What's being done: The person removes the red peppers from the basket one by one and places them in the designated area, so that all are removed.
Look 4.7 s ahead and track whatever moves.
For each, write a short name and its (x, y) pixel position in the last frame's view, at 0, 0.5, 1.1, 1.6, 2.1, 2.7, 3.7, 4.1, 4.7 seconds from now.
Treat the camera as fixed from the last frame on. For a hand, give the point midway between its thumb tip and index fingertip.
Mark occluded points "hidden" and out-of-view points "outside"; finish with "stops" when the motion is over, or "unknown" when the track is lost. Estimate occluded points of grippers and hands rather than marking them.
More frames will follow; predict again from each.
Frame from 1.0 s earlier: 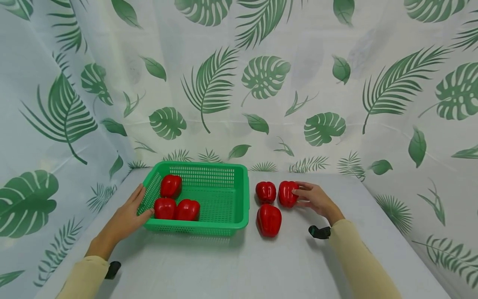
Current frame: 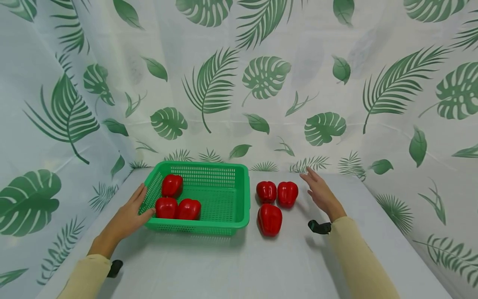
right hand: (312, 170) (308, 159) (295, 151) (272, 151) (248, 155) (222, 163) (197, 190) (195, 198) (196, 205)

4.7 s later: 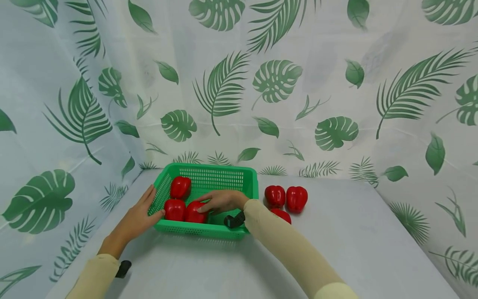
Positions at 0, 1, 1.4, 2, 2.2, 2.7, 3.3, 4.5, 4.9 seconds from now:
red bell pepper: (196, 213) (197, 202) (204, 197) (219, 190) (226, 187) (241, 184) (258, 188) (303, 209) (310, 221)
right hand: (204, 208) (209, 193) (216, 187) (231, 179) (238, 175) (254, 173) (270, 176) (315, 195) (320, 206)

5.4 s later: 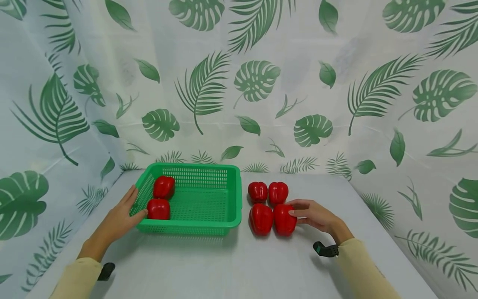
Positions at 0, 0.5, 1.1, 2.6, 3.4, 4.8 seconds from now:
right hand: (294, 208) (294, 207) (302, 191) (250, 170) (228, 165) (198, 160)

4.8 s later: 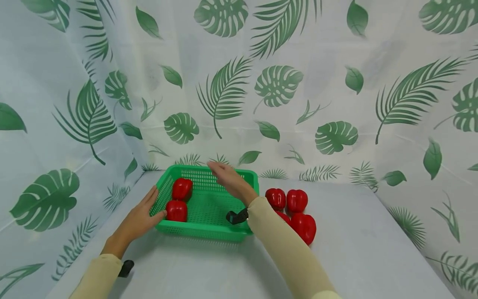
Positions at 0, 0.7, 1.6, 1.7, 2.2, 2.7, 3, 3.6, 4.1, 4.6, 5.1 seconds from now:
red bell pepper: (182, 189) (182, 189) (182, 189) (182, 189) (182, 189) (182, 188) (182, 187) (184, 182) (190, 175) (204, 173) (220, 169)
right hand: (217, 164) (206, 170) (195, 181) (194, 181) (193, 185) (194, 185) (195, 183) (197, 176) (203, 167) (217, 165) (233, 163)

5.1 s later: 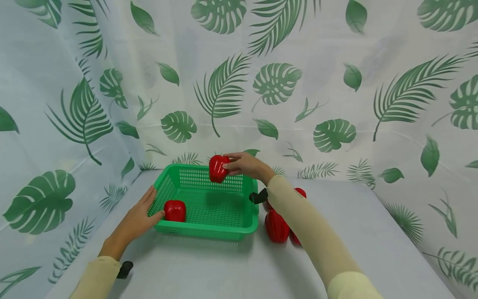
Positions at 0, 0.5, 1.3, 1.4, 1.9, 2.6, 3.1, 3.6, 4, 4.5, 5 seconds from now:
red bell pepper: (219, 169) (240, 166) (271, 166) (276, 167) (297, 171) (317, 182) (320, 194) (317, 202) stops
right hand: (232, 162) (253, 159) (285, 159) (290, 159) (311, 164) (332, 174) (334, 186) (329, 194) (329, 194) (330, 182) (315, 167)

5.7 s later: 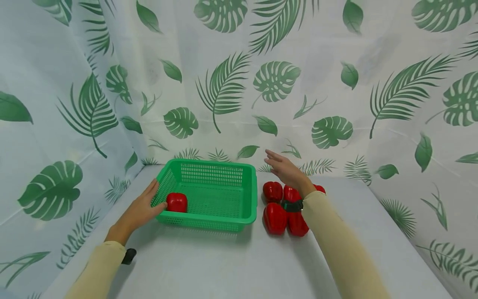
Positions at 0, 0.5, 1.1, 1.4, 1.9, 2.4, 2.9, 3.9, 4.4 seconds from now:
right hand: (273, 155) (250, 156) (227, 160) (219, 164) unknown

